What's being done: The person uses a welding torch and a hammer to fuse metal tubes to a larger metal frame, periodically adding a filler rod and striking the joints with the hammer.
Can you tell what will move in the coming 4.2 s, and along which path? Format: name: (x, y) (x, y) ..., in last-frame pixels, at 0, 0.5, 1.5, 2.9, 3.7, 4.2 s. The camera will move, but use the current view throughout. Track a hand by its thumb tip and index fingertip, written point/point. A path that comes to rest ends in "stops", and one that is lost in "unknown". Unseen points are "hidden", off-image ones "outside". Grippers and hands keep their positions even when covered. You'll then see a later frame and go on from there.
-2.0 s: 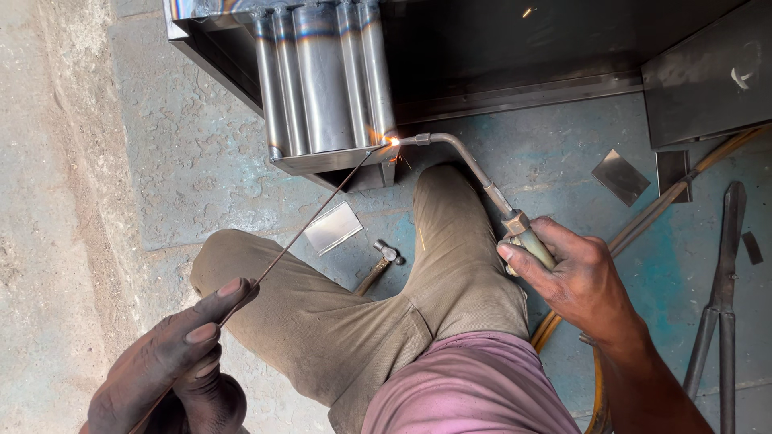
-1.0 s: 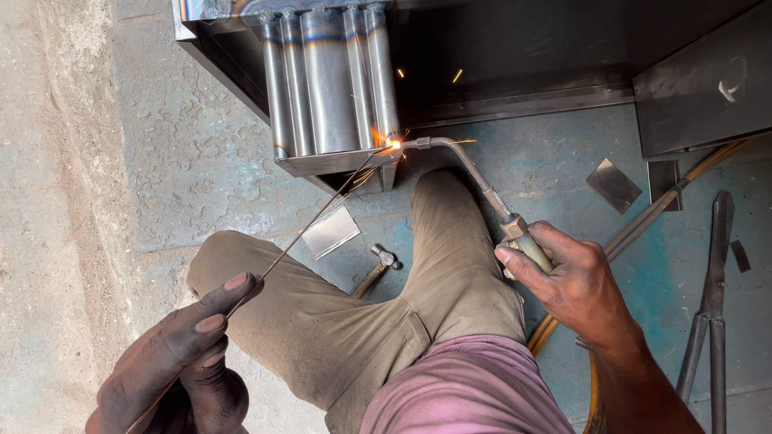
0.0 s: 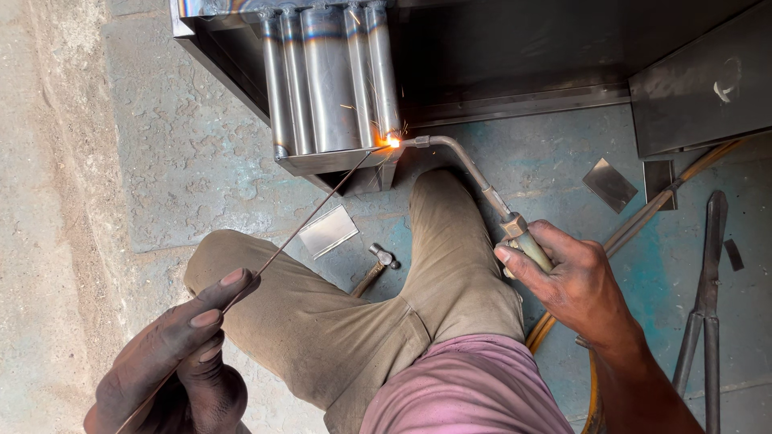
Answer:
gas welding torch: (501, 207) (498, 207) (508, 207) (519, 194) stops
thin filler rod: (263, 268) (259, 270) (297, 258) (396, 269) stops
left hand: (209, 329)/(204, 303) (214, 340)/(211, 312) (256, 339)/(244, 304) (359, 385)/(382, 357) (365, 377)/(388, 349) (363, 375)/(379, 348)
right hand: (502, 257)/(515, 250) (499, 258)/(512, 248) (511, 256)/(529, 255) (530, 237)/(537, 232) (529, 239)/(541, 238) (529, 239)/(541, 238)

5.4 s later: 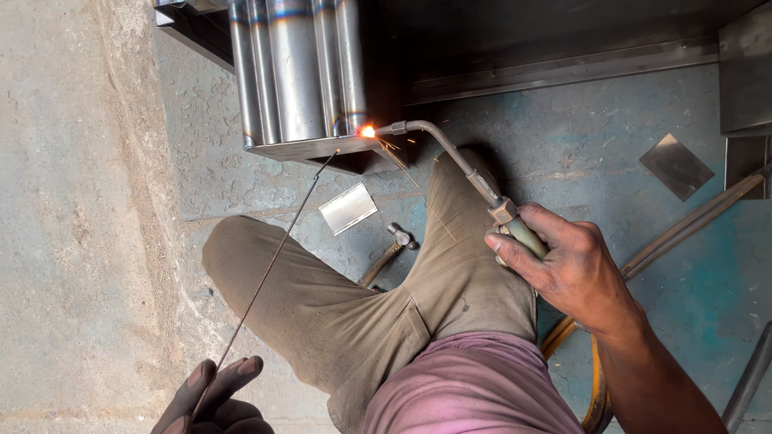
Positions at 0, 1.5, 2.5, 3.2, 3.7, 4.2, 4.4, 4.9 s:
gas welding torch: (490, 194) (692, 153) (731, 255) (302, 375) (273, 366) (288, 364) (291, 368) (294, 369)
thin filler rod: (263, 280) hidden (199, 244) hidden hidden hidden hidden hidden
wooden-handled ball-peen hammer: (386, 257) (386, 257) (301, 273) (321, 233) (342, 246) (354, 258) (356, 261) (362, 264)
left hand: (199, 367)/(249, 366) (275, 272)/(282, 263) (180, 304)/(166, 273) (202, 289)/(189, 261) (199, 300)/(188, 268) (204, 309)/(191, 275) (207, 309)/(193, 276) (203, 317)/(184, 282)
right hand: (492, 242)/(509, 241) (678, 203)/(680, 225) (691, 240)/(683, 282) (285, 412)/(310, 399) (261, 391)/(276, 388) (274, 390)/(289, 385) (276, 392)/(292, 386) (279, 394)/(294, 388)

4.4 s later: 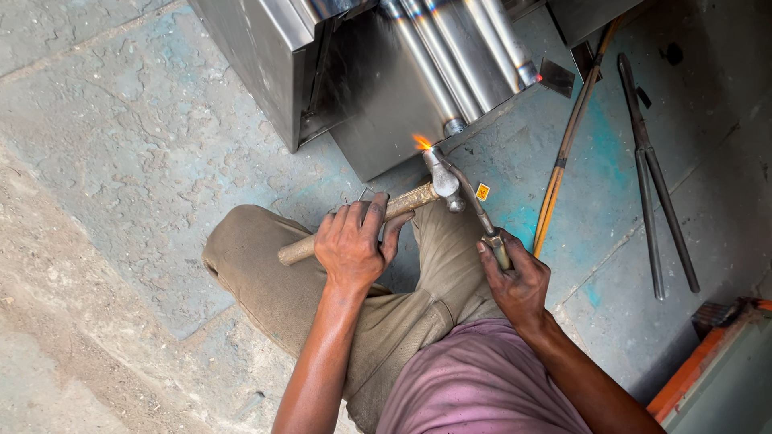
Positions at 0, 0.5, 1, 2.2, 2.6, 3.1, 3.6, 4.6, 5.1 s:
gas welding torch: (484, 221) (488, 218) (488, 219) (484, 224) (483, 225) (480, 230) (509, 237) (473, 233) (478, 233)
wooden-handled ball-peen hammer: (381, 213) (386, 212) (387, 215) (384, 218) (383, 218) (380, 222) (370, 226) stops
left hand: (399, 219)/(380, 194) (408, 219)/(386, 192) (407, 222)/(386, 194) (403, 223)/(382, 196) (401, 224)/(380, 198) (398, 228)/(377, 200) (385, 233)/(366, 206) (388, 230)/(366, 204) (391, 230)/(368, 206)
right hand: (483, 245)/(494, 230) (487, 245)/(498, 229) (486, 245)/(496, 231) (481, 249)/(490, 234) (479, 249)/(490, 234) (477, 252)/(488, 237) (501, 263)/(509, 253) (472, 257)/(483, 242) (473, 255)/(483, 240)

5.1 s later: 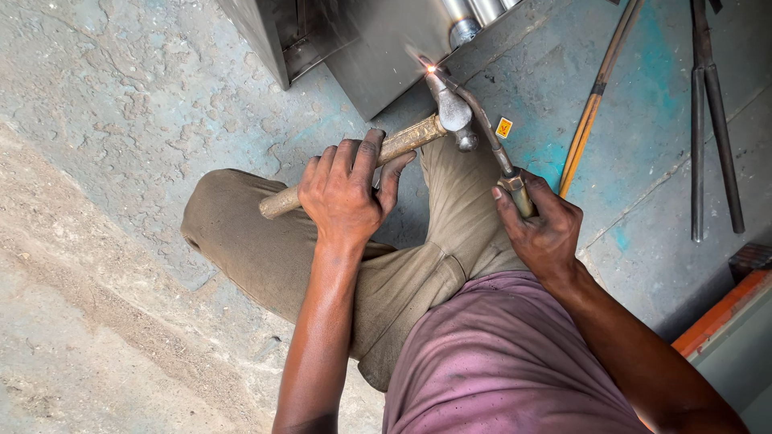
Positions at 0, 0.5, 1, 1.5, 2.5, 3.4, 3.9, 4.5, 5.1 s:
gas welding torch: (502, 160) (502, 162) (499, 160) (588, 151) (686, 109) (668, 93) (678, 94) (725, 86) (771, 78)
wooden-handled ball-peen hammer: (378, 153) (377, 155) (377, 155) (368, 150) outside outside (408, 134) (485, 84) (559, 35)
left hand: (401, 160)/(374, 131) (398, 165)/(376, 129) (399, 162)/(375, 132) (397, 158)/(370, 131) outside/(399, 36) outside/(395, 6) (479, 129)/(435, 147) (585, 147)/(574, 143) (416, 140)/(413, 145)
right hand: (495, 185)/(509, 168) (496, 190)/(509, 174) (493, 189)/(505, 171) (559, 179)/(569, 169) (635, 145)/(642, 143) (626, 135)/(629, 132) (643, 124)/(645, 127) (647, 122)/(637, 139) (767, 53)/(741, 79)

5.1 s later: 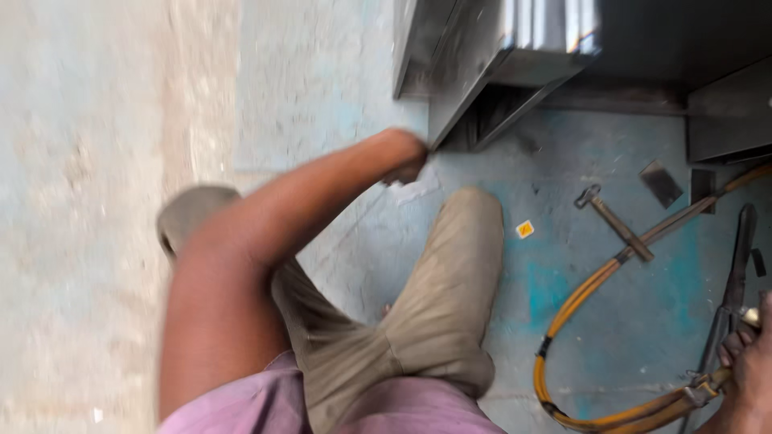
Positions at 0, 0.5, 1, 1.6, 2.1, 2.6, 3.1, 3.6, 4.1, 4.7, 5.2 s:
gas welding torch: (754, 316) (664, 147) (605, 142) (562, 110) (553, 142) (562, 157) (565, 148) stops
thin filler rod: hidden (366, 199) (358, 195) (174, 12) outside (302, 50) (285, 97) (288, 99) (292, 99) stops
left hand: (434, 173)/(430, 179) (336, 199)/(332, 207) (353, 207)/(346, 206) outside outside outside (214, 23)/(261, 65) (218, 28)/(264, 63) (224, 33)/(269, 65) stops
right hand: (754, 289)/(728, 304) (616, 205)/(642, 200) (583, 195)/(609, 185) (562, 169)/(588, 141) (559, 190)/(574, 164) (570, 201)/(578, 171) (566, 193)/(580, 167) (572, 201)/(587, 173) stops

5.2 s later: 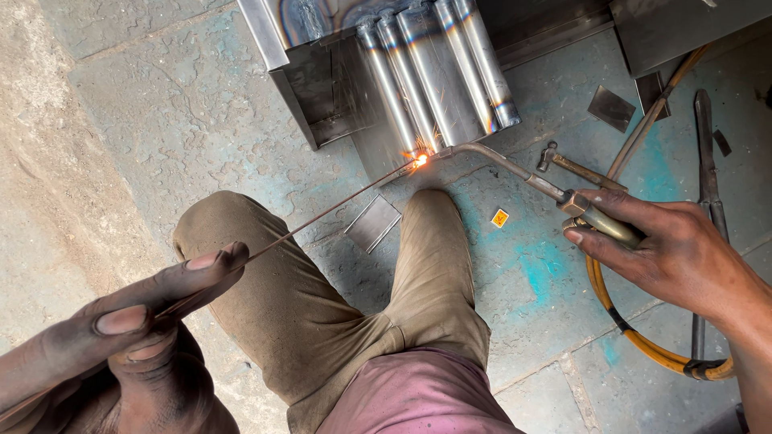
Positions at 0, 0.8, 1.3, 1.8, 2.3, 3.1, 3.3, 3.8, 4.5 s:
gas welding torch: (550, 189) (551, 194) (551, 195) (552, 197) (553, 201) (558, 209) (557, 212) (558, 281) (409, 295)
thin filler rod: (239, 266) (242, 267) (239, 267) (226, 265) (198, 277) (141, 240) (169, 181) (16, 321) (238, 299)
left hand: (123, 318)/(187, 287) (131, 313)/(196, 287) (153, 320)/(187, 277) (159, 298)/(195, 258) (17, 339)/(113, 303) (97, 310)/(70, 275) (82, 277)/(50, 256) (64, 280)/(19, 285) (228, 305)/(227, 295)
right hand: (576, 246)/(579, 202) (580, 252)/(579, 206) (576, 252)/(583, 211) (580, 255)/(585, 215) (576, 259)/(584, 222) (580, 265)/(587, 230) (580, 269)/(589, 235) (526, 318)/(549, 297) (409, 315)/(425, 300)

